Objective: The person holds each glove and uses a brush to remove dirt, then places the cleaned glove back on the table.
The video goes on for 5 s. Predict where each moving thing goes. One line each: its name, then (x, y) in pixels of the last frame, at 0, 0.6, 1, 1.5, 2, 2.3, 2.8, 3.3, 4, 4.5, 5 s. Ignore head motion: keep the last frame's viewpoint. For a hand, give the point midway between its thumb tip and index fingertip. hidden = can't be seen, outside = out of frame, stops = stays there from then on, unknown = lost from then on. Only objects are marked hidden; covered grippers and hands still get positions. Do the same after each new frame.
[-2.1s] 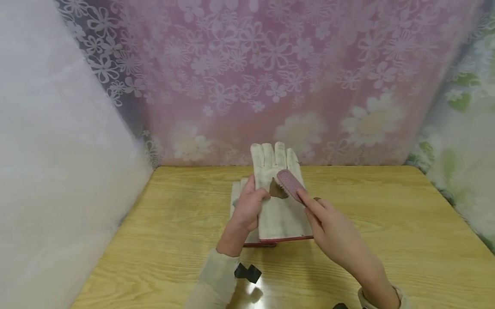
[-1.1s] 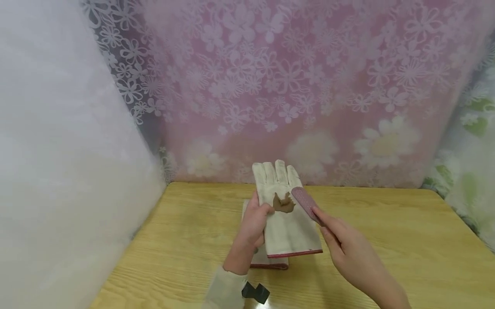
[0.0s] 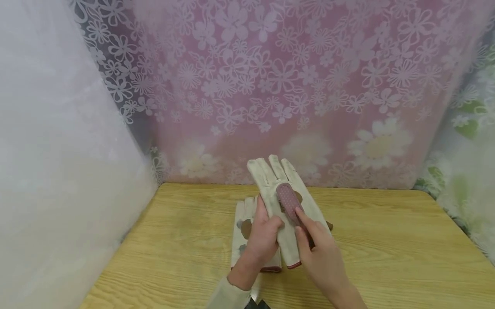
plain cream work glove with red trim: (290, 211) (279, 207) (286, 209) (285, 206) (287, 213) (269, 200) (290, 213) (272, 203) (290, 214) (293, 214) (287, 208)
pink scrub brush: (292, 206) (290, 218) (299, 203) (292, 206) (303, 201) (284, 217) (302, 199) (292, 210) (313, 196) (304, 198) (310, 202)
brown clump of mud: (294, 199) (276, 194) (281, 200) (282, 193) (287, 204) (268, 190) (287, 204) (272, 192) (292, 202) (289, 205) (286, 194)
left hand: (281, 201) (268, 196) (276, 197) (274, 197) (278, 198) (259, 191) (281, 200) (263, 192) (282, 201) (282, 202) (278, 198)
right hand: (301, 218) (305, 228) (310, 219) (304, 223) (311, 214) (298, 229) (309, 216) (307, 223) (324, 211) (315, 215) (321, 212)

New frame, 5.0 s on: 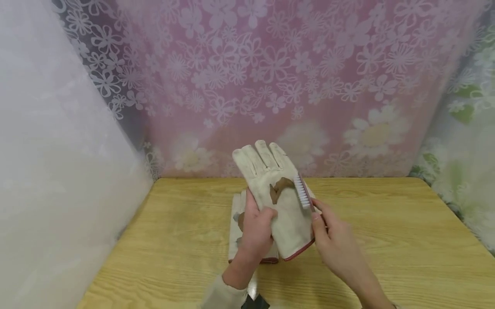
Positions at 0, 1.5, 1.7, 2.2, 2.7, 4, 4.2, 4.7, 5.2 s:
plain cream work glove with red trim: (282, 201) (289, 207) (296, 212) (264, 201) (271, 202) (287, 206) (296, 214) (285, 204) (289, 211)
pink scrub brush: (305, 195) (312, 188) (317, 186) (285, 205) (279, 208) (287, 201) (304, 188) (293, 195) (301, 189)
brown clump of mud: (281, 187) (289, 190) (298, 201) (264, 190) (276, 186) (294, 193) (292, 191) (277, 188) (284, 192)
left hand: (273, 192) (282, 196) (285, 199) (259, 189) (265, 190) (277, 194) (289, 200) (278, 194) (281, 197)
right hand: (316, 204) (325, 198) (326, 198) (298, 220) (293, 219) (298, 214) (309, 203) (303, 209) (310, 202)

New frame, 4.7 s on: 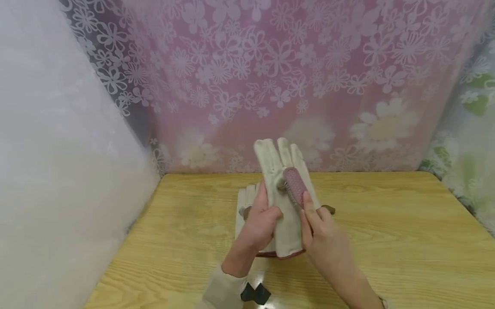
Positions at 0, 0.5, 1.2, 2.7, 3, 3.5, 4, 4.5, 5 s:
plain cream work glove with red trim: (289, 199) (294, 206) (276, 195) (275, 195) (276, 193) (291, 203) (286, 204) (286, 201) (296, 205)
pink scrub brush: (298, 190) (305, 185) (302, 188) (295, 197) (298, 199) (314, 184) (304, 187) (313, 187) (324, 183)
brown clump of mud: (282, 184) (289, 187) (281, 176) (279, 190) (282, 191) (299, 186) (292, 188) (299, 185) (314, 186)
left hand: (283, 189) (286, 192) (274, 181) (273, 184) (275, 184) (288, 189) (284, 189) (288, 189) (297, 193)
right hand: (307, 204) (315, 197) (316, 202) (306, 211) (309, 212) (324, 195) (319, 202) (318, 203) (331, 196)

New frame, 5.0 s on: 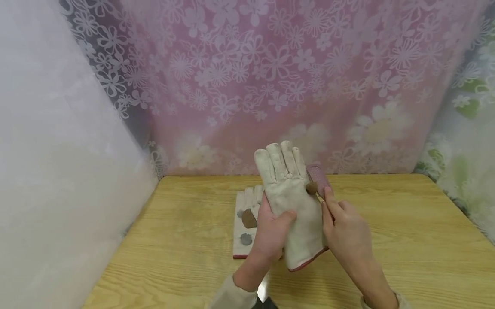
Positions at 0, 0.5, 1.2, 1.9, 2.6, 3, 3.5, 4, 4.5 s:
plain cream work glove with red trim: (293, 206) (292, 206) (302, 223) (311, 223) (302, 223) stops
cream work glove with gray stains: (250, 222) (250, 222) (250, 222) (250, 222) (250, 222) (250, 222) (250, 222) (250, 222) (268, 224)
pink scrub brush: (321, 185) (314, 184) (313, 187) (349, 198) (367, 186) (363, 181) (355, 177) (344, 179) (341, 179)
brown clump of mud: (312, 188) (300, 192) (318, 233) (347, 236) stops
left hand: (294, 194) (291, 192) (298, 208) (302, 213) (285, 207) (289, 210) (248, 220) stops
right hand: (328, 197) (324, 195) (322, 194) (358, 202) (372, 191) (370, 187) (364, 183) (355, 185) (352, 186)

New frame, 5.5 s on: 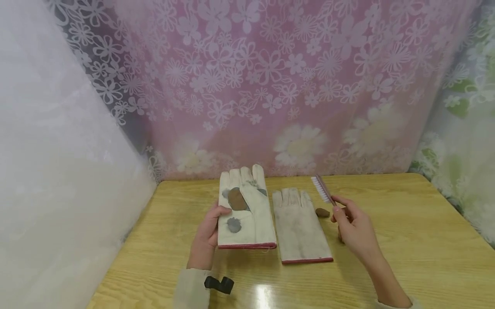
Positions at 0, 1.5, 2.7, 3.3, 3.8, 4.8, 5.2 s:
cream work glove with gray stains: (246, 209) (281, 209) (284, 212) (279, 207) (288, 210) (287, 210) (291, 211)
pink scrub brush: (325, 193) (280, 198) (281, 200) (280, 206) (289, 194) stops
flat brown patch of mud: (237, 199) (273, 205) (277, 209) (269, 203) (283, 207) (281, 202) (281, 199)
left hand: (237, 199) (276, 198) (280, 199) (272, 195) (284, 197) (289, 201) (292, 200)
right hand: (337, 198) (291, 209) (290, 212) (289, 219) (297, 203) stops

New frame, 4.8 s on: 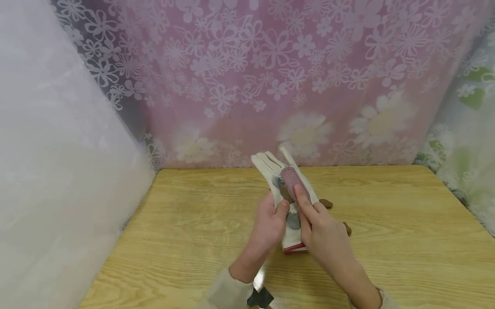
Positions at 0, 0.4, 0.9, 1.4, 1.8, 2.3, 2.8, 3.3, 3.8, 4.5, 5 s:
cream work glove with gray stains: (292, 202) (297, 203) (289, 200) (285, 194) (284, 194) (289, 202) (294, 201) (270, 191) (293, 203) (296, 210) (293, 206)
pink scrub brush: (295, 186) (295, 185) (293, 198) (297, 194) (298, 187) (294, 190) (298, 184) (284, 200) (297, 187) (298, 183) (293, 190)
flat brown patch of mud: (286, 194) (287, 191) (276, 189) (276, 182) (277, 184) (280, 191) (288, 195) (267, 182) (287, 195) (291, 197) (282, 195)
left hand: (295, 193) (299, 192) (286, 185) (282, 181) (280, 180) (287, 186) (296, 190) (271, 177) (296, 190) (300, 193) (294, 189)
right hand: (303, 200) (304, 199) (302, 213) (309, 201) (309, 198) (303, 204) (305, 198) (293, 213) (304, 202) (308, 194) (302, 204)

